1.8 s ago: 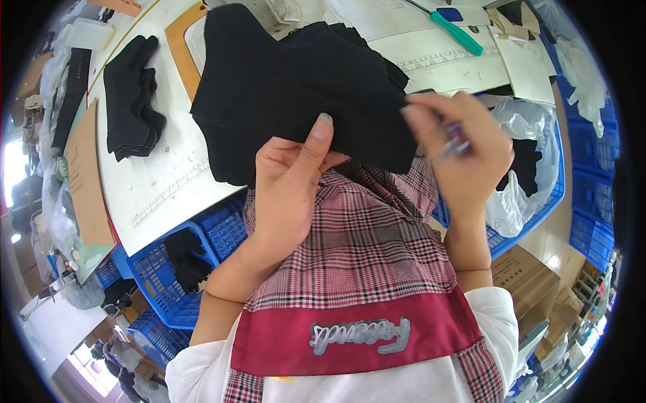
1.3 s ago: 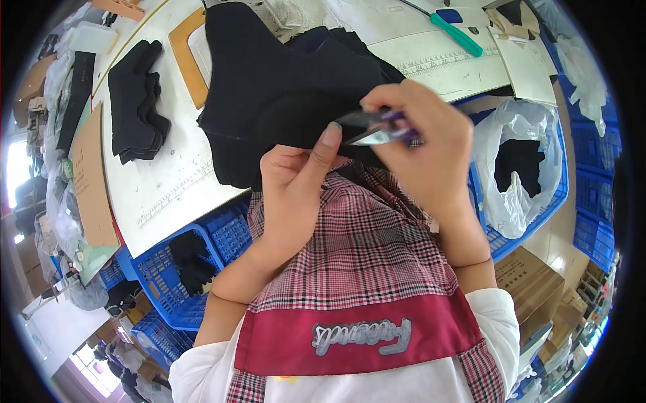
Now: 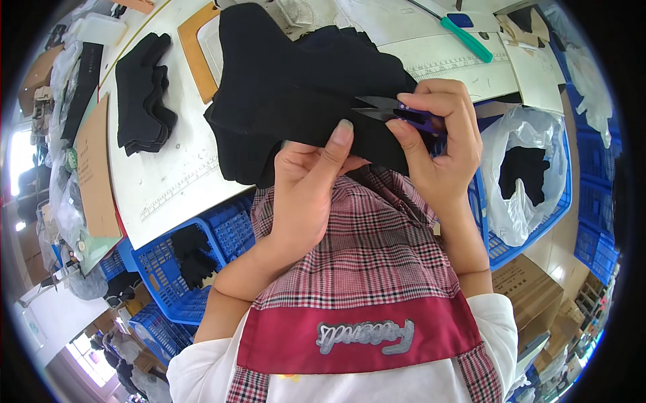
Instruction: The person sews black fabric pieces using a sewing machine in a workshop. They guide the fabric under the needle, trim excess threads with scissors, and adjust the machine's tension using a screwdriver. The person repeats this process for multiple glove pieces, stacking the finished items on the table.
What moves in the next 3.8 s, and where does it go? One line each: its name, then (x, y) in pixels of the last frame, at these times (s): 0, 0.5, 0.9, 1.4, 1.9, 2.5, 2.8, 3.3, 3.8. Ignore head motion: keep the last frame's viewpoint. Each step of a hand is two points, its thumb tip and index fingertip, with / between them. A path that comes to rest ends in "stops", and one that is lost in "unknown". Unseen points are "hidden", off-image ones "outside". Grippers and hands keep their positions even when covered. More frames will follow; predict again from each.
purple thread snips: (400, 113) (433, 146) (432, 70) (429, 45) (430, 12) stops
black fabric piece: (298, 97) (305, 99) (166, 123) (157, 90) (130, 90) stops
black fabric piece: hidden hidden (298, 90) (298, 90) (319, 89) (285, 47) (264, 47) (249, 38) (226, 38)
left hand: (340, 127)/(357, 126) (336, 127)/(359, 133) (157, 170)/(159, 133) (136, 78)/(125, 81) (318, 109)/(299, 59) (253, 21)/(258, 34) outside/(241, 13) outside/(226, 7) outside
right hand: (387, 119)/(408, 101) (403, 128)/(404, 102) (474, 92)/(485, 106) (446, 60)/(450, 47) (349, 85)/(377, 43) (356, 9)/outside (319, 16)/outside (287, 3)/outside (279, 4)/outside

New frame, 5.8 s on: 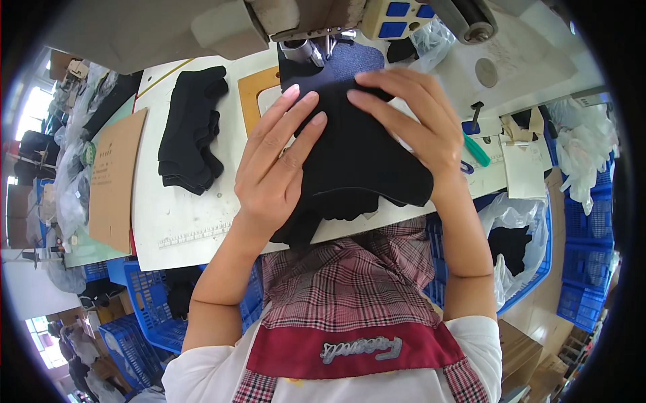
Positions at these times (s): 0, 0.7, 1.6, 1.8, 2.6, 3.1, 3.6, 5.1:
black fabric piece: (343, 126) (336, 86) (353, 54) (354, 50) (345, 51) (335, 56) (212, 65) (187, 126)
black fabric piece: hidden (334, 179) (334, 179) (334, 179) (334, 179) (334, 179) (334, 179) (318, 131)
left hand: (295, 143)/(322, 113) (288, 109)/(313, 80) (300, 97)/(309, 75) (302, 88)/(309, 72) (299, 76)/(298, 66) (280, 97)/(281, 97) (188, 49)/(187, 47) (309, 72)/(312, 85)
right hand: (377, 129)/(362, 93) (367, 124)/(346, 84) (358, 111)/(347, 81) (357, 111)/(346, 84) (347, 70)/(342, 58) (352, 74)/(349, 64) (396, 142)/(410, 119) (365, 117)/(346, 81)

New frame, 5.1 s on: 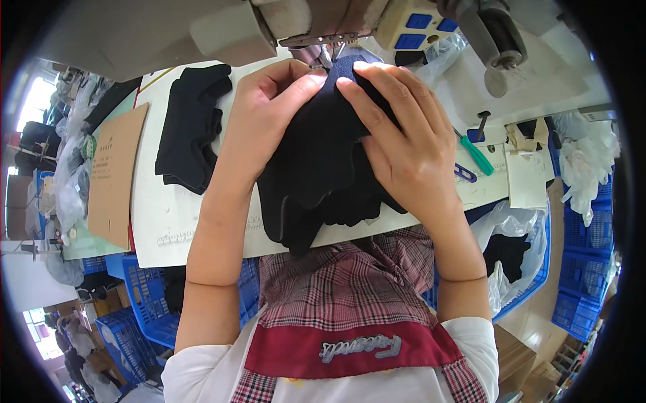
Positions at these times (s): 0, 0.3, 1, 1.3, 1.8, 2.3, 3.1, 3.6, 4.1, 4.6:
black fabric piece: (323, 136) (317, 136) (309, 137) (315, 136) (324, 137) (340, 141) (342, 98) (351, 76) (369, 59) (350, 63)
left hand: (316, 75)/(318, 88) (315, 74)/(321, 84) (296, 102)/(303, 97) (299, 97)/(304, 95) (305, 92)/(313, 95) (281, 128)/(291, 101) (294, 108)/(317, 83) (297, 96)/(314, 71) (306, 94)/(317, 71) (308, 77)/(310, 64)
right hand: (371, 124)/(354, 86) (371, 125)/(343, 82) (372, 130)/(339, 92) (384, 124)/(341, 81) (376, 133)/(340, 93) (373, 123)/(350, 92) (380, 135)/(346, 95) (363, 117)/(339, 85) (366, 110)/(341, 82) (360, 83)/(348, 67)

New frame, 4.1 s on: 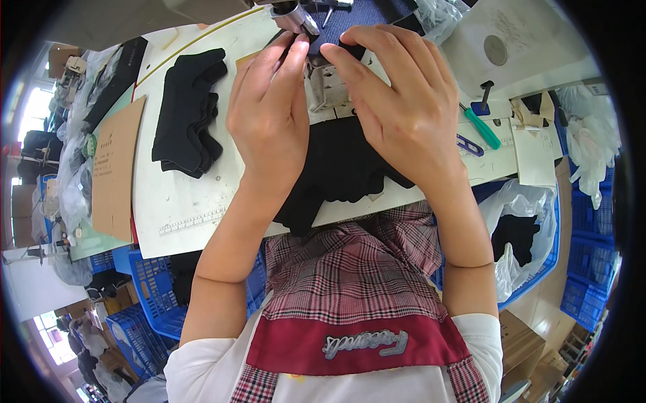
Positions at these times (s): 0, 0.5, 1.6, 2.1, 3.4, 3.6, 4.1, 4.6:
black fabric piece: (353, 16) (335, 21) (323, 23) (193, 107) (184, 109) stops
black fabric piece: (338, 161) (338, 161) (338, 161) (338, 161) (324, 110) (320, 109) (307, 108) (312, 103)
left hand: (298, 65)/(306, 41) (298, 49)/(299, 36) (265, 32)/(291, 37) (166, 92)/(159, 88) (305, 48)/(312, 64) (304, 46)/(309, 63) (287, 70)/(290, 80) (291, 59)/(298, 69)
right hand: (360, 77)/(330, 48) (352, 50)/(337, 33) (365, 56)/(358, 34) (381, 136)/(399, 112) (364, 89)/(344, 48) (362, 87)/(343, 48) (361, 96)/(341, 62) (363, 90)/(338, 56)

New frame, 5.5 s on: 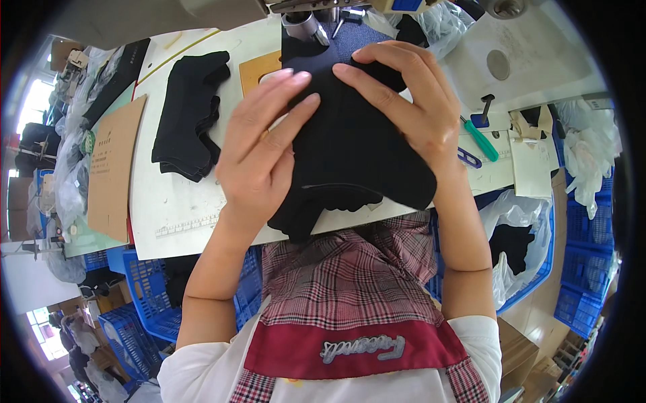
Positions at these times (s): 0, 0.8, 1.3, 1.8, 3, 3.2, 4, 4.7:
black fabric piece: (341, 119) (340, 71) (347, 43) (360, 31) (340, 36) (341, 36) (185, 110) (181, 109)
black fabric piece: hidden (337, 168) (337, 168) (337, 168) (337, 168) (337, 168) (337, 168) (349, 129)
left hand: (279, 126)/(309, 90) (286, 91)/(314, 59) (298, 77)/(313, 51) (305, 73)/(315, 50) (299, 62)/(302, 45) (302, 75)/(299, 57) (152, 101)/(147, 92) (332, 80)/(332, 97)
right hand: (371, 108)/(351, 70) (383, 106)/(344, 67) (376, 89)/(341, 56) (370, 85)/(344, 58) (363, 48)/(365, 39) (361, 46)/(355, 32) (381, 155)/(402, 126) (424, 103)/(393, 61)

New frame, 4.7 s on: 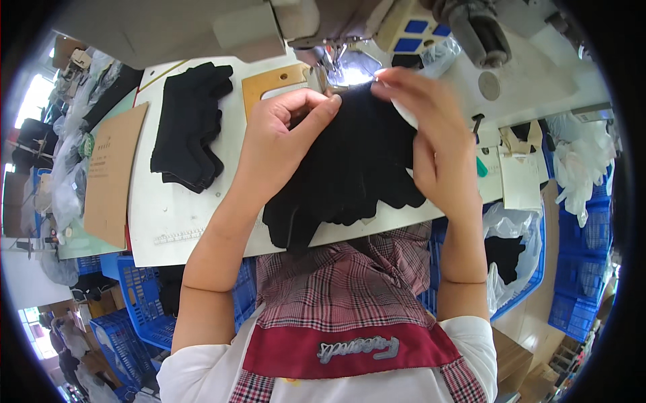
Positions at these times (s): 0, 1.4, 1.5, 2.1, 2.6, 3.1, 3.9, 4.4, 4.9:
black fabric piece: (348, 149) (306, 134) (306, 134) (321, 130) (330, 137) (345, 131) (345, 92) (350, 69) (363, 58)
left hand: (334, 102)/(332, 117) (302, 90)/(302, 101) (297, 93)/(297, 103) (306, 88)/(310, 92) (294, 93)/(300, 88) (287, 141)/(319, 109) (289, 110)/(317, 78) (304, 98)/(318, 72) (310, 90)/(315, 70)
right hand: (418, 125)/(391, 87) (356, 132)/(351, 97) (355, 130)/(349, 95) (368, 127)/(348, 92) (365, 130)/(351, 99) (376, 150)/(368, 109) (378, 128)/(347, 90) (369, 116)/(344, 83) (361, 119)/(352, 90)

